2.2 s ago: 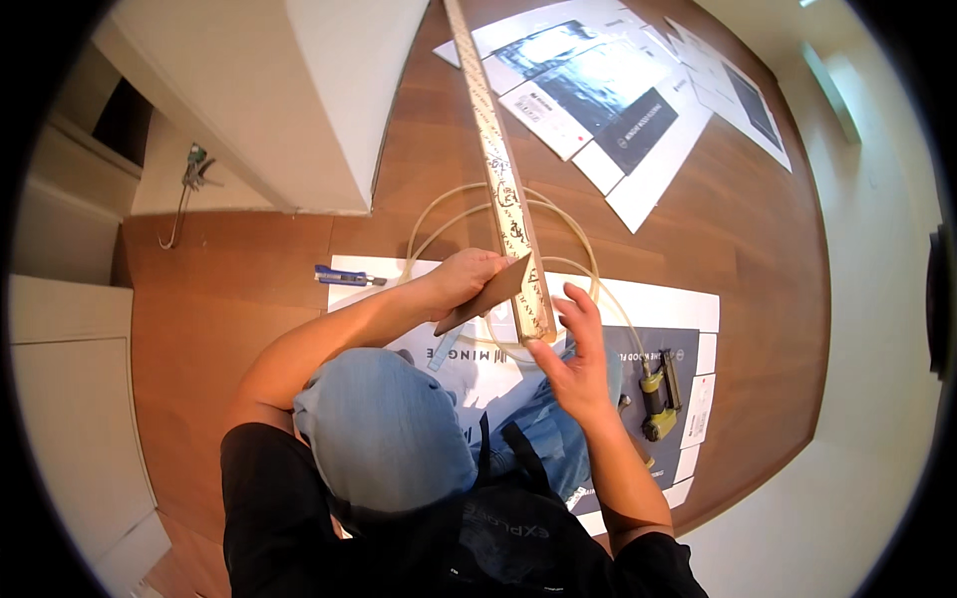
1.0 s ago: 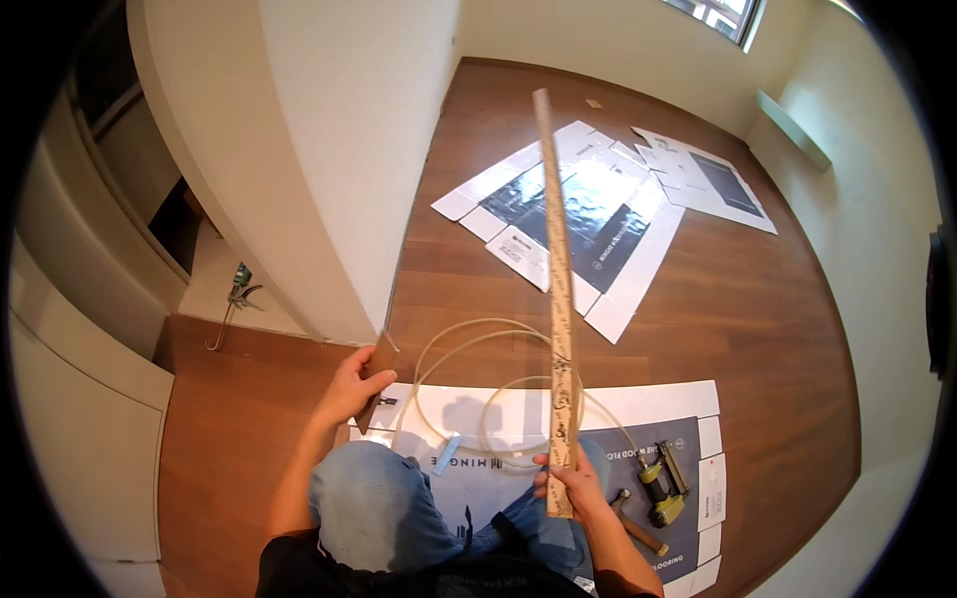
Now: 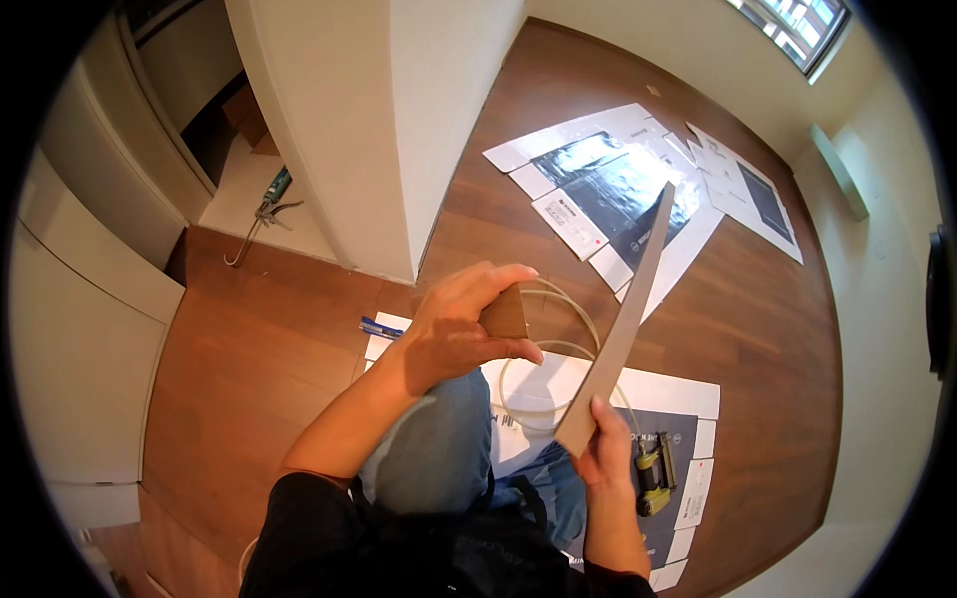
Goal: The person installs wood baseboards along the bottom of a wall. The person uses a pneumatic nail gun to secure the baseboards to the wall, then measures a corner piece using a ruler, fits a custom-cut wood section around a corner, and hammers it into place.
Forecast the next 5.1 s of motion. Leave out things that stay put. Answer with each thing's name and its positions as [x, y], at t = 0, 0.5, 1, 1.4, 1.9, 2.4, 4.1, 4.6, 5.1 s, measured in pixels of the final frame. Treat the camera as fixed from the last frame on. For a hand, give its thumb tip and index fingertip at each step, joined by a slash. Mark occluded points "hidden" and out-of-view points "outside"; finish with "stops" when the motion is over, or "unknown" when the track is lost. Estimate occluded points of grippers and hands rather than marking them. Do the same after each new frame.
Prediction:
long wood baseboard: [631, 311] [566, 253] [530, 236] [530, 234] [538, 238] [540, 243] [544, 264] [559, 283] [577, 278]
short wood baseboard piece: [505, 314] [465, 312] [430, 302] [428, 293] [429, 297] [436, 310] [436, 333] [377, 304] [393, 306]
yellow pneumatic nail gun: [652, 478] [652, 478] [652, 478] [652, 478] [652, 478] [652, 478] [646, 472] [705, 443] [622, 448]
left hand: [539, 348]/[528, 273] [510, 345]/[489, 256] [483, 333]/[450, 243] [474, 312]/[446, 241] [477, 314]/[446, 243] [487, 332]/[459, 260] [487, 342]/[474, 285] [521, 374]/[515, 317] [535, 393]/[544, 336]
right hand: [597, 395]/[587, 386] [553, 285]/[526, 266] [519, 265]/[493, 250] [509, 258]/[487, 245] [505, 264]/[485, 252] [520, 278]/[494, 265] [659, 473]/[645, 472] [708, 447]/[703, 448] [639, 490]/[650, 427]

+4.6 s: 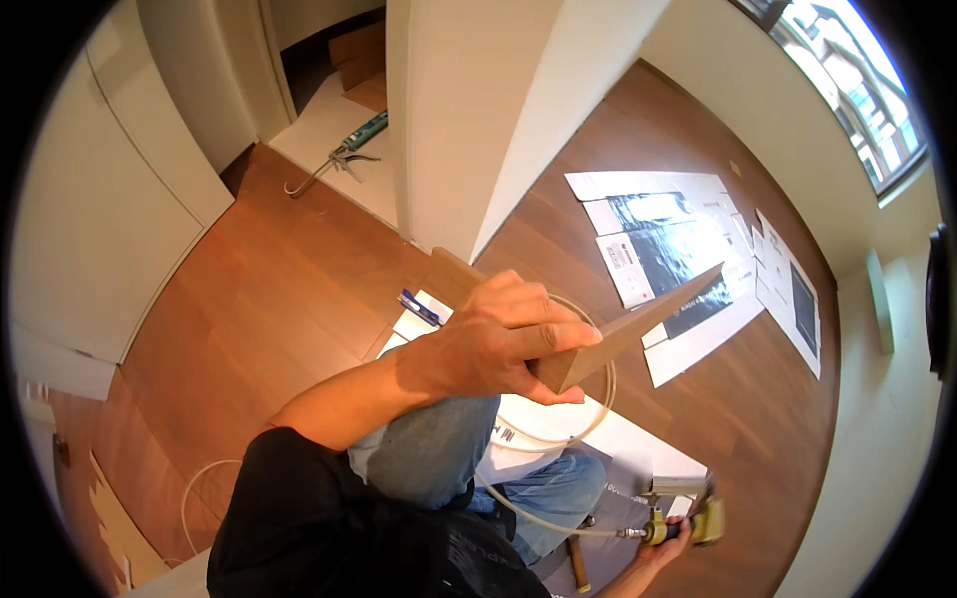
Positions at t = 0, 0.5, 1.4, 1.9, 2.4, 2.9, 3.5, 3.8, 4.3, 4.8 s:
long wood baseboard: [640, 321] [656, 322] [651, 326] [654, 324] [643, 320] [648, 319] [646, 322] [647, 323] [651, 325] [663, 339]
short wood baseboard piece: [461, 281] [473, 289] [471, 288] [469, 288] [469, 280] [470, 279] [470, 279] [471, 278] [476, 278] [545, 376]
yellow pneumatic nail gun: [686, 516] [678, 487] [671, 482] [671, 481] [688, 484] [662, 482] [659, 481] [656, 482] [665, 491] [690, 489]
left hand: [571, 394]/[594, 339] [577, 416]/[612, 366] [562, 413]/[608, 366] [560, 410]/[603, 369] [568, 389]/[599, 345] [562, 388]/[600, 342] [559, 394]/[606, 350] [557, 397]/[606, 351] [568, 388]/[605, 352] [568, 402]/[591, 359]
right hand: [684, 521]/[678, 520] [638, 535]/[663, 481] [625, 528]/[647, 475] [627, 527]/[645, 477] [640, 533]/[661, 480] [618, 534]/[641, 476] [616, 531]/[634, 477] [612, 531]/[628, 481] [622, 534]/[637, 492] [696, 488]/[692, 484]

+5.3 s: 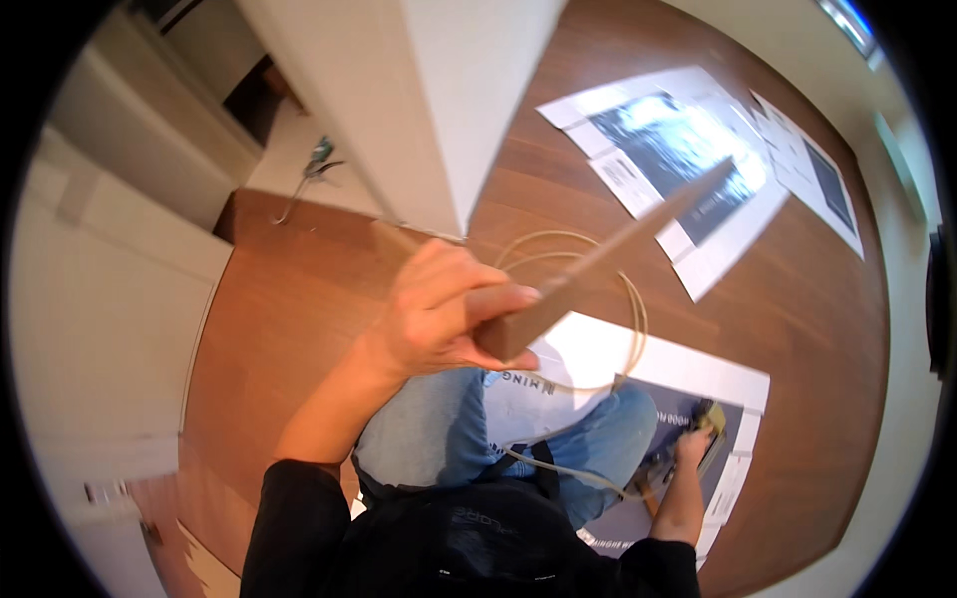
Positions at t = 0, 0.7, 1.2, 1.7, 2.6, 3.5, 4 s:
long wood baseboard: [628, 239] [646, 277] [662, 284] [644, 256] [612, 194] [648, 241] [667, 246]
short wood baseboard piece: [490, 335] [431, 274] [505, 365] [479, 375] [397, 293] [455, 255] [463, 266]
left hand: [531, 353]/[524, 291] [549, 398]/[574, 363] [504, 369]/[500, 279] [374, 274]/[375, 240] [319, 236]/[374, 232] [531, 394]/[548, 288] [571, 402]/[603, 341]
right hand: [688, 434]/[714, 424] [685, 282]/[673, 282] [654, 265]/[650, 274] [626, 265]/[627, 263] [608, 165]/[628, 137] [646, 197]/[645, 211] [662, 200]/[663, 217]

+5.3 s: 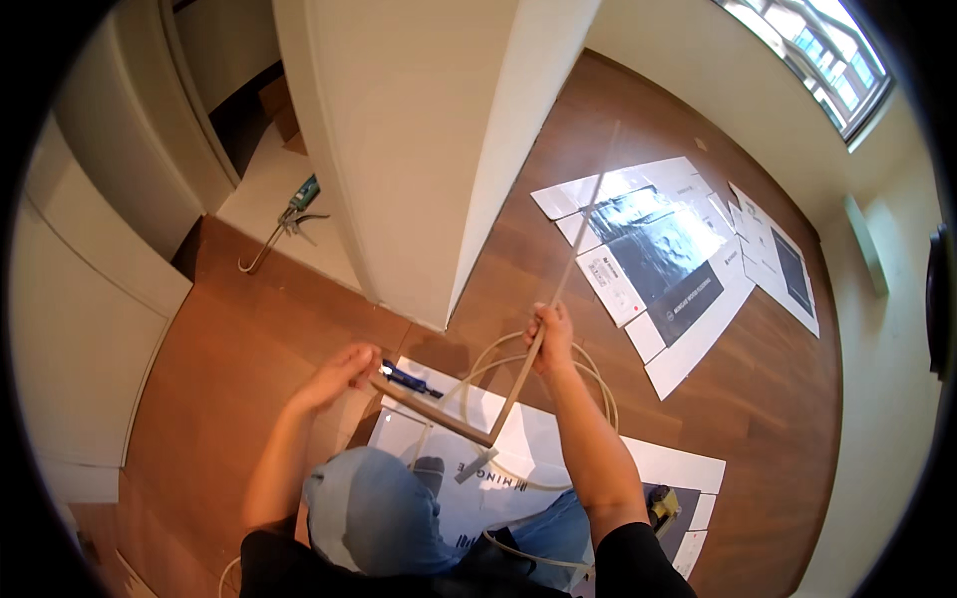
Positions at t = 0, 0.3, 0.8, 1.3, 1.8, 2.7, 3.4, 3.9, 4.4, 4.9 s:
long wood baseboard: [558, 296] [525, 255] [520, 211] [506, 216] [506, 216] [489, 246] [485, 253] [455, 320] [455, 314] [466, 292]
short wood baseboard piece: [431, 411] [427, 383] [432, 332] [426, 340] [428, 341] [417, 327] [413, 321] stops
left hand: [369, 352]/[377, 356] [383, 346]/[394, 353] [389, 314]/[387, 320] [380, 321]/[375, 319] [385, 324]/[378, 320] [397, 318]/[396, 325] [403, 311]/[401, 324] [411, 323]/[404, 327] [412, 349]/[434, 324] [408, 345]/[437, 323]
right hand: [538, 303]/[544, 306] [504, 280]/[510, 277] [492, 246]/[498, 244] [456, 334]/[475, 311] [450, 349]/[474, 308] [442, 342]/[468, 301] [445, 338]/[458, 321] [447, 338]/[460, 321] [447, 340]/[461, 320] [462, 370]/[475, 350]

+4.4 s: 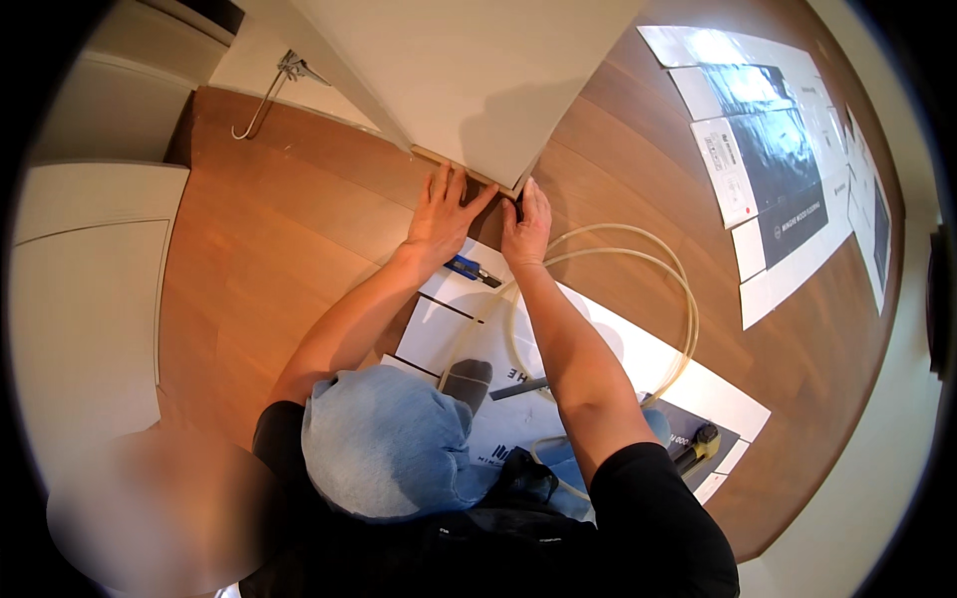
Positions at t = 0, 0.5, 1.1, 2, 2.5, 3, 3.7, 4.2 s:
long wood baseboard: [525, 176] [544, 148] stops
claw hammer with wooden handle: hidden hidden [635, 513] [633, 550] [637, 369] [541, 270] [532, 264] [531, 267]
left hand: [459, 213]/[492, 181] [454, 207]/[496, 179] [433, 199]/[478, 167] [454, 207]/[493, 179] [449, 207]/[494, 177] stops
right hand: [509, 202]/[530, 176] [526, 250]/[547, 224] [681, 491]/[687, 489] [625, 542]/[629, 540] [644, 340]/[643, 341] [535, 235]/[540, 241] [529, 231]/[530, 236] [525, 236]/[529, 239]

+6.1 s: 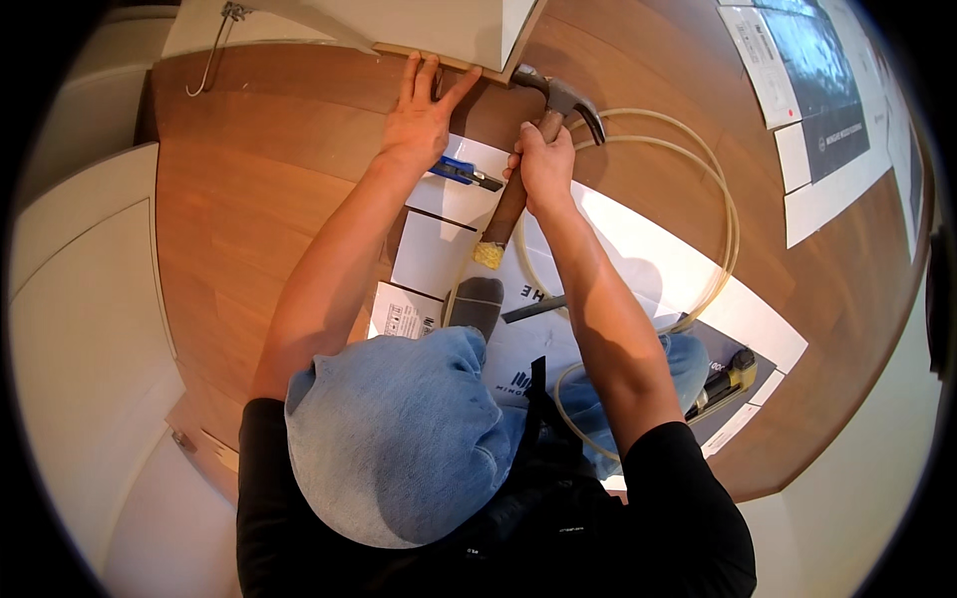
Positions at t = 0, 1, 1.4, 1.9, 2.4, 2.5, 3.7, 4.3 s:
long wood baseboard: [529, 25] [529, 25] [529, 25] [530, 26] [537, 16] [531, 20] [511, 77] [505, 75]
claw hammer with wooden handle: [529, 161] [614, 200] [635, 178] [624, 142] stops
left hand: [428, 111]/[478, 69] [417, 117]/[465, 72] [414, 113]/[460, 71] [413, 66]/[425, 54] [430, 111]/[428, 102] [400, 109]/[396, 102] [414, 61]/[399, 54] [411, 58]/[392, 56]
right hand: [525, 124]/[530, 127] [594, 165]/[595, 172] [613, 157]/[632, 152] [509, 42]/[526, 30] [501, 79]/[522, 55] [485, 98]/[504, 73] [499, 83]/[528, 43] [509, 84]/[522, 55]

